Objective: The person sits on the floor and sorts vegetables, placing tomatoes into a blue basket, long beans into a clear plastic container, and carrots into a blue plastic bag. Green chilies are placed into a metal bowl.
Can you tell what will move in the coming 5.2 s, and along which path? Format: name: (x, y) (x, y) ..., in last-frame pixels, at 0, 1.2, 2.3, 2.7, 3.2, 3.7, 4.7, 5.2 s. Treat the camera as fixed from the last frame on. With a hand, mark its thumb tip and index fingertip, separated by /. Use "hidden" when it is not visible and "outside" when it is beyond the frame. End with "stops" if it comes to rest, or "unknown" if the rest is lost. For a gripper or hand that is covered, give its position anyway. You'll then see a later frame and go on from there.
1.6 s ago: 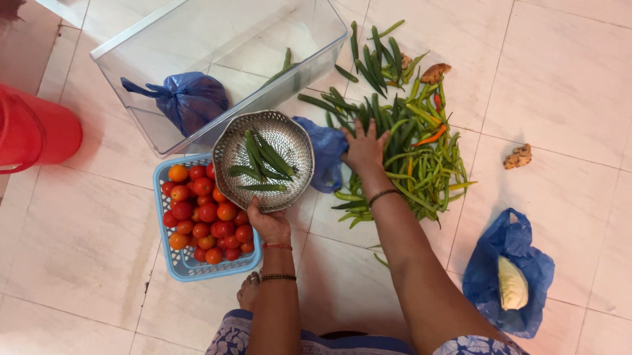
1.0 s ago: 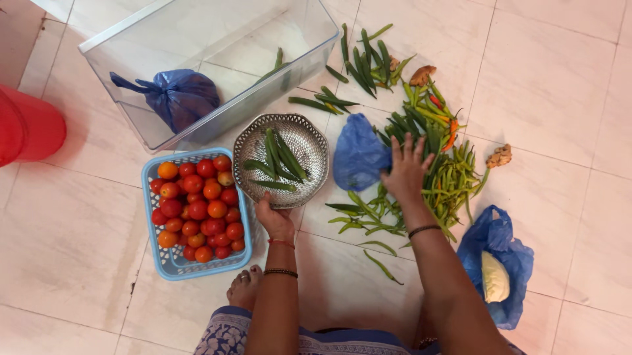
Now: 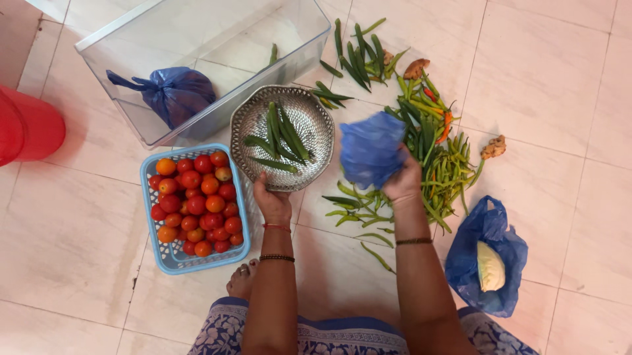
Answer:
perforated steel bowl: (282, 138) (308, 147) (318, 155) (309, 163) (291, 159) (314, 157) (318, 154) (322, 151)
empty blue plastic bag: (372, 149) (423, 155) (540, 166) (540, 166) hidden hidden hidden hidden
small handful of okra: hidden hidden (430, 142) (437, 129) (477, 128) (381, 125) (298, 161) (298, 161)
handful of okra: hidden hidden hidden hidden hidden hidden (393, 132) (410, 121)
left hand: (261, 174)/(264, 159) (287, 177)/(287, 163) (296, 185)/(297, 171) (290, 190)/(288, 177) (275, 191)/(278, 179) (291, 182)/(293, 181) (306, 188)/(294, 176) (308, 186)/(299, 177)
right hand: (401, 151)/(394, 145) (447, 155)/(453, 143) (413, 155)/(426, 145) (426, 138)/(447, 129) (460, 133)/(474, 129) (371, 132)/(377, 128) (372, 141)/(400, 110) (399, 119)/(414, 117)

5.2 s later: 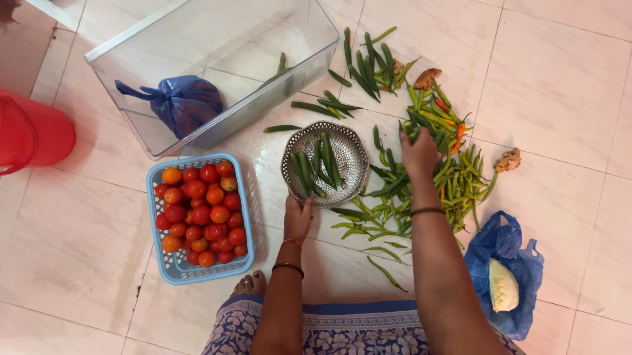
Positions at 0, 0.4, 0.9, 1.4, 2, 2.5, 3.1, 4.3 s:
perforated steel bowl: (325, 164) (321, 165) (321, 165) (323, 167) (339, 173) (346, 175) (347, 178) (338, 175)
handful of okra: (413, 136) (411, 160) (358, 175) (335, 175) (341, 180) (360, 185) (350, 173) (350, 173)
left hand: (309, 198)/(301, 189) (317, 226)/(296, 205) (340, 254)/(303, 213) (306, 196)/(299, 196) (312, 199)/(310, 188) (318, 200)/(317, 187) (317, 202)/(317, 189) (311, 204)/(309, 191)
right hand: (401, 134)/(416, 133) (431, 142)/(421, 145) (358, 166)/(363, 159) (338, 156)/(339, 152) (345, 169)/(345, 158) (367, 174)/(365, 156) (382, 171)/(384, 153) (386, 158)/(390, 151)

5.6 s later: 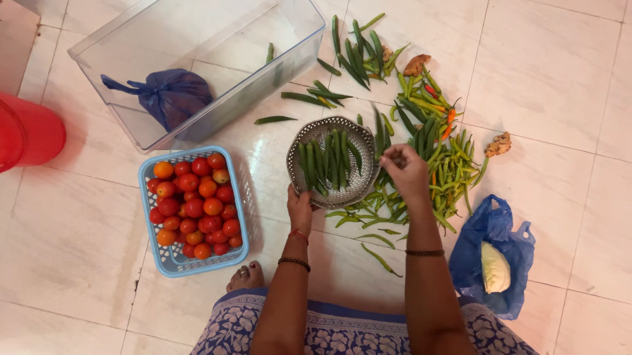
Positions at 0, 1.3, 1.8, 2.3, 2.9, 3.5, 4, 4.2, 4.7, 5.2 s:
perforated steel bowl: (333, 163) (315, 163) (315, 164) (311, 163) (311, 164) (302, 168) stops
okra pod: (378, 126) (370, 107) (327, 152) (327, 152) (327, 152) hidden hidden hidden hidden hidden
okra pod: (330, 95) (330, 95) (330, 95) (338, 86) (324, 153) hidden hidden hidden hidden hidden
okra pod: (301, 98) (301, 98) (301, 98) (301, 98) (301, 98) (299, 94) (325, 111) (295, 157) hidden hidden
left hand: (308, 192)/(305, 180) (295, 196)/(289, 183) (295, 196)/(287, 182) (292, 195)/(283, 180) (291, 197)/(285, 183) (282, 201)/(276, 187) stops
right hand: (386, 158)/(390, 153) (376, 113)/(380, 102) (348, 118)/(354, 109) (348, 108)/(340, 106) (345, 149)/(347, 145) (311, 108)/(303, 104) (332, 130)/(338, 127) (316, 146)/(320, 145) (262, 132)/(273, 129) (297, 111)/(299, 106)

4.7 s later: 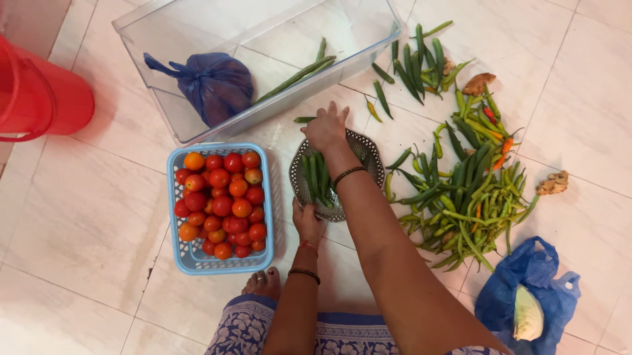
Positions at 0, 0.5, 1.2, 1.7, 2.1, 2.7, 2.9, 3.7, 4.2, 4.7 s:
perforated steel bowl: (337, 175) (336, 173) (339, 174) (338, 176) (338, 175) (343, 170) (352, 175) (419, 230) (409, 226) (417, 204)
okra pod: (308, 119) (322, 109) (341, 103) (335, 171) hidden hidden hidden hidden hidden hidden
handful of okra: hidden hidden hidden (475, 171) (479, 162) (504, 159) (535, 180) (498, 249) (461, 246) (419, 221)
left hand: (313, 204)/(307, 188) (312, 203)/(308, 188) (311, 204)/(306, 187) (310, 199)/(306, 185) (312, 201)/(307, 185) (318, 201)/(310, 185) (326, 205)/(319, 188) (375, 254)/(376, 235) (368, 255)/(366, 233) (373, 226)/(374, 209)
right hand: (301, 130)/(312, 128) (342, 115)/(345, 110) (355, 114)/(361, 114) (393, 164)/(398, 164) (463, 166)/(480, 169) (483, 161)/(495, 160) (510, 172)/(513, 168) (477, 216)/(468, 213) (438, 230)/(435, 220) (410, 215)/(416, 195)

